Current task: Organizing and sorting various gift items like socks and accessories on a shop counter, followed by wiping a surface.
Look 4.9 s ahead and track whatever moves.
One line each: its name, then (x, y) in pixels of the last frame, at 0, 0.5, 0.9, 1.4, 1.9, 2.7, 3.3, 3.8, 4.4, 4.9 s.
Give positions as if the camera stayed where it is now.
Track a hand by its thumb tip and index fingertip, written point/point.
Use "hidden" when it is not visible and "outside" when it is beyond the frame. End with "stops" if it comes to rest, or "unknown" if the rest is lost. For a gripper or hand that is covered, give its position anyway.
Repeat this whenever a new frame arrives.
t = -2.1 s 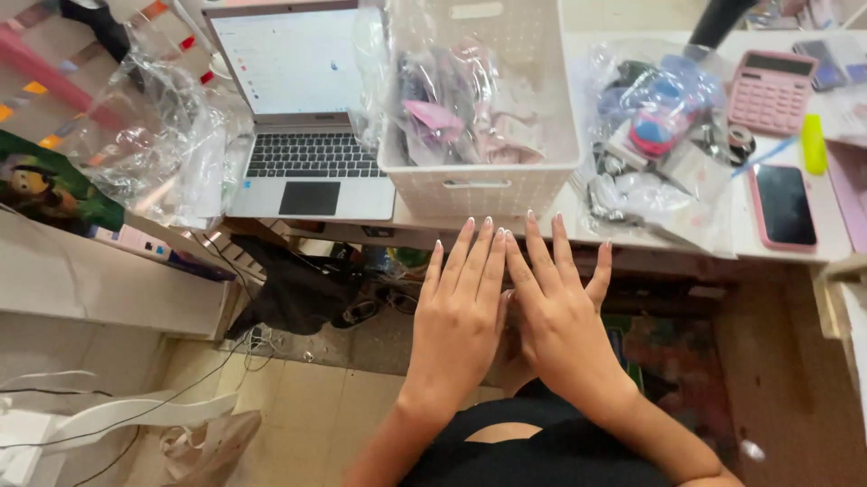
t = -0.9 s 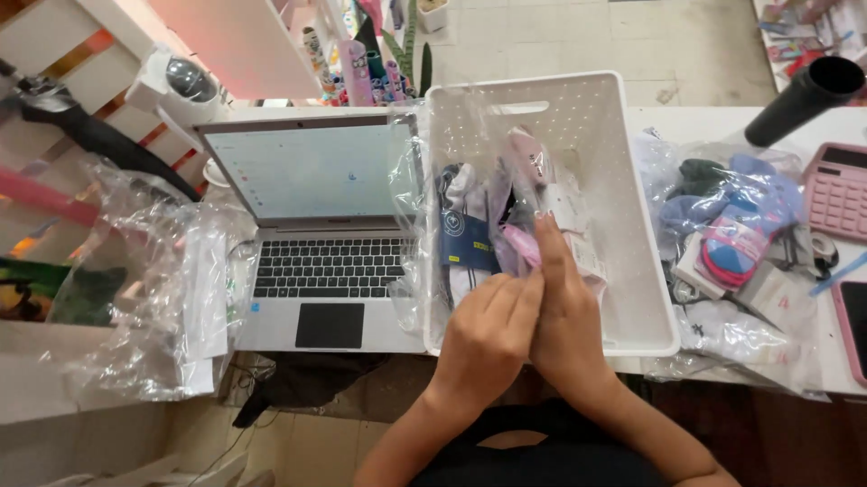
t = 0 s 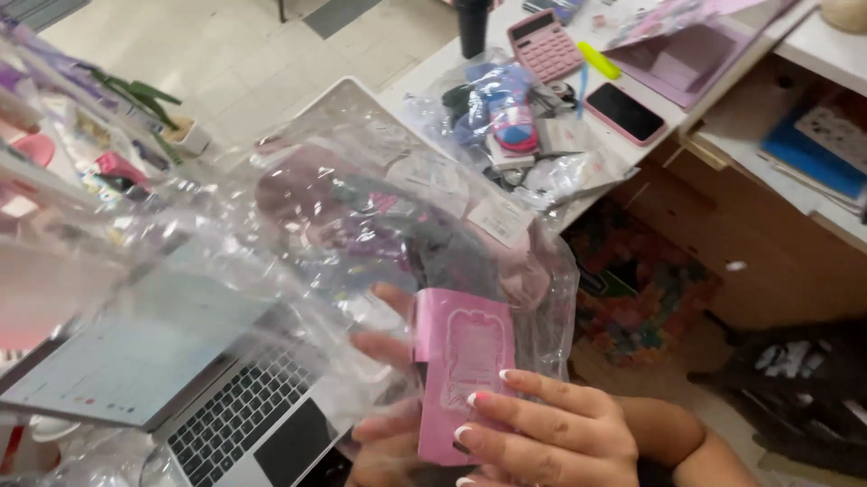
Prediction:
clear bag of pink and purple socks: (427, 277) outside outside outside outside outside outside outside outside outside
left hand: (484, 341)/(474, 283) outside outside outside outside outside outside outside outside outside
right hand: (474, 471)/(469, 453) outside outside outside outside outside outside outside outside outside

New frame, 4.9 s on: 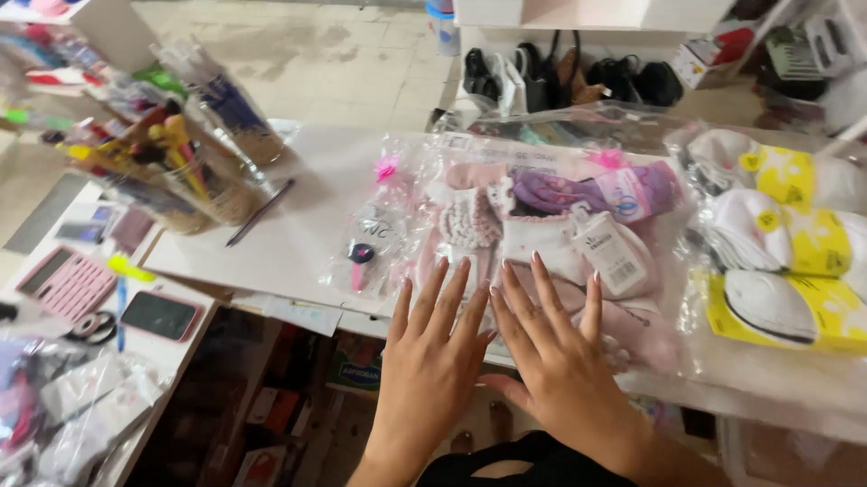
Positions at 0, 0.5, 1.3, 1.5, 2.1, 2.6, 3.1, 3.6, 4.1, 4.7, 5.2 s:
left hand: (487, 331)/(486, 286) (310, 454)/(276, 417) outside outside outside outside outside outside unknown
right hand: (475, 374)/(485, 291) (339, 447)/(285, 421) outside outside outside outside outside outside outside outside outside

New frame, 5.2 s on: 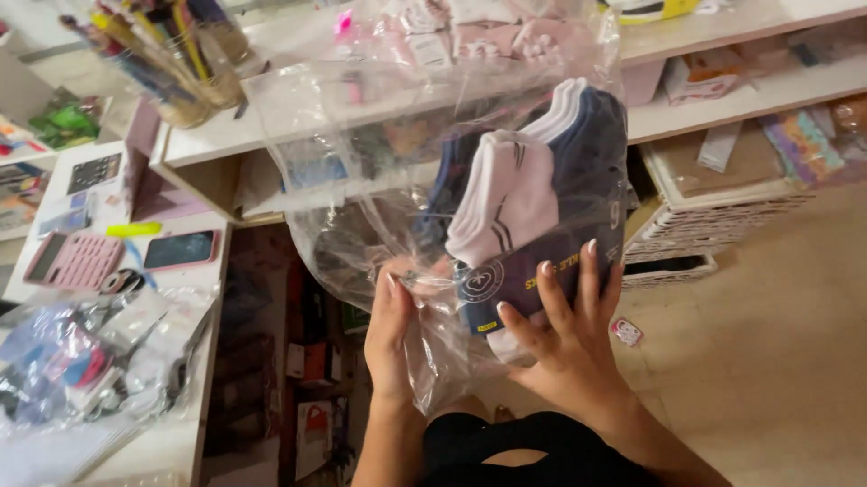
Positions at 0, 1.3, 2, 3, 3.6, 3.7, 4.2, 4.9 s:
clear bag of navy and white ankle socks: (508, 216) outside outside hidden hidden hidden hidden hidden
left hand: (398, 279)/(421, 272) outside (758, 10)/outside (618, 95)/(598, 58) (414, 362)/(371, 350) (389, 385)/(344, 377) (183, 401)/(148, 391) (77, 359)/(32, 368)
right hand: (476, 362)/(501, 310) outside outside (618, 99)/(589, 66) (423, 353)/(369, 353) (397, 378)/(343, 382) (196, 384)/(128, 399) (117, 367)/(50, 358)

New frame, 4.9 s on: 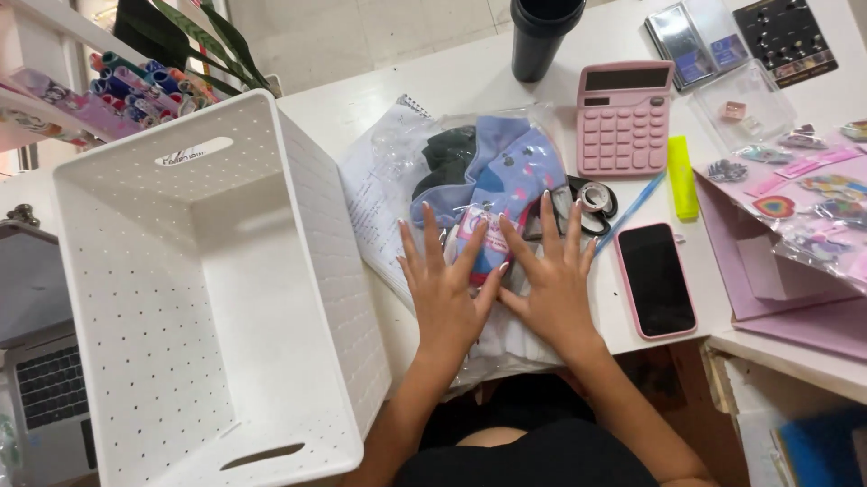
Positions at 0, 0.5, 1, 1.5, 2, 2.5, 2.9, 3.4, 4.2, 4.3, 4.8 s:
clear bag of light blue, dark and white socks: (490, 230) (491, 223) (513, 241) (642, 413) outside outside outside outside outside stops
left hand: (501, 269)/(485, 226) (501, 257)/(465, 212) (496, 307)/(497, 281) outside outside unknown
right hand: (493, 290)/(498, 223) (491, 276)/(510, 214) (495, 317)/(532, 273) outside outside unknown

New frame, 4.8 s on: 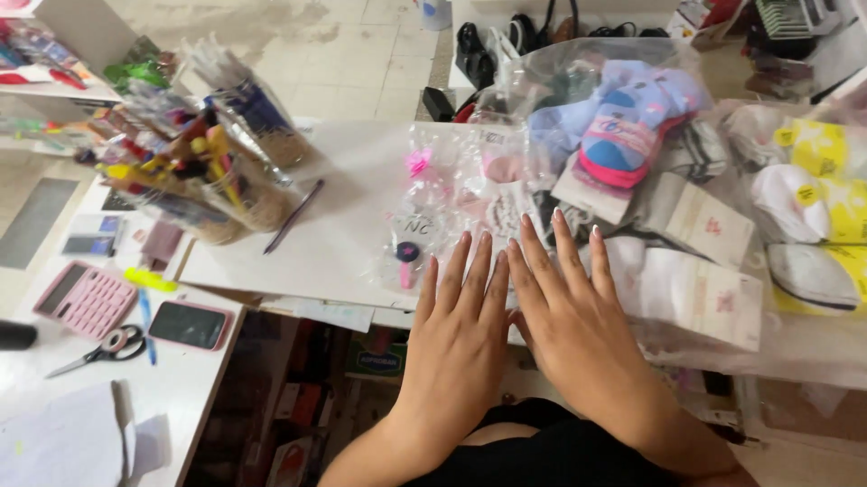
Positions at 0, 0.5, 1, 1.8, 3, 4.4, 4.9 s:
left hand: (505, 314)/(508, 253) (276, 447)/(270, 391) outside outside outside outside outside
right hand: (521, 309)/(507, 246) (310, 423)/(288, 373) outside outside outside outside outside

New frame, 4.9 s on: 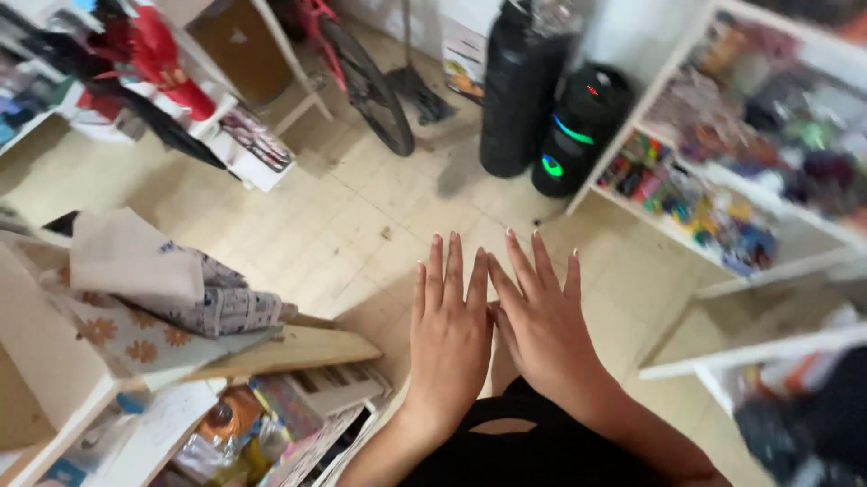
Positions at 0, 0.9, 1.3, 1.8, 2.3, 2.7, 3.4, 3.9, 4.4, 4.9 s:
left hand: (486, 300)/(484, 251) (280, 20)/outside outside outside outside outside outside outside outside outside
right hand: (496, 304)/(489, 259) (300, 31)/(282, 3) outside outside outside outside outside outside outside outside

